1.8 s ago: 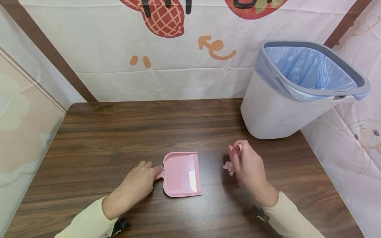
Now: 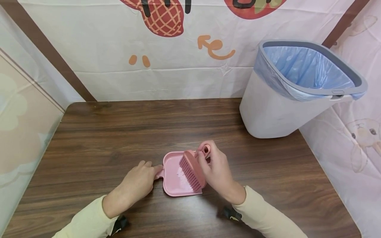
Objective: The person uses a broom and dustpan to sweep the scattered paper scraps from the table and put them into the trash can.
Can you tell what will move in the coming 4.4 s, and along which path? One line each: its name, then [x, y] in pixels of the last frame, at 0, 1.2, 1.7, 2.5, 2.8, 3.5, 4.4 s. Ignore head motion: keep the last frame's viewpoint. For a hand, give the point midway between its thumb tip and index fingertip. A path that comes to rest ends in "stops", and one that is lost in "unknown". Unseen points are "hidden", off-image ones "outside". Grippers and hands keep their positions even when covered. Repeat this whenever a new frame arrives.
pink dustpan: [180, 174] [180, 173] [180, 174] [182, 166] [183, 141] [191, 100] [246, 44]
small pink hand broom: [193, 169] [232, 163] [266, 161] [280, 162] stops
pile of paper scraps: [180, 175] [180, 177] [180, 177] [183, 172] [183, 148] [190, 104] [244, 49]
left hand: [150, 173] [151, 173] [151, 172] [154, 164] [151, 142] [159, 96] [209, 43]
right hand: [192, 150] [238, 145] [273, 143] [288, 144] stops

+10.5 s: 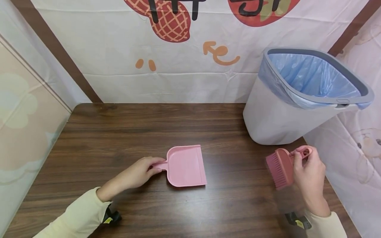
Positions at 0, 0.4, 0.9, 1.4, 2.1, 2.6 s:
small pink hand broom: [283, 167] [282, 167] [264, 160] [225, 163] [197, 166] [192, 165]
right hand: [290, 150] [289, 150] [265, 153] [221, 182] [197, 189] [189, 192]

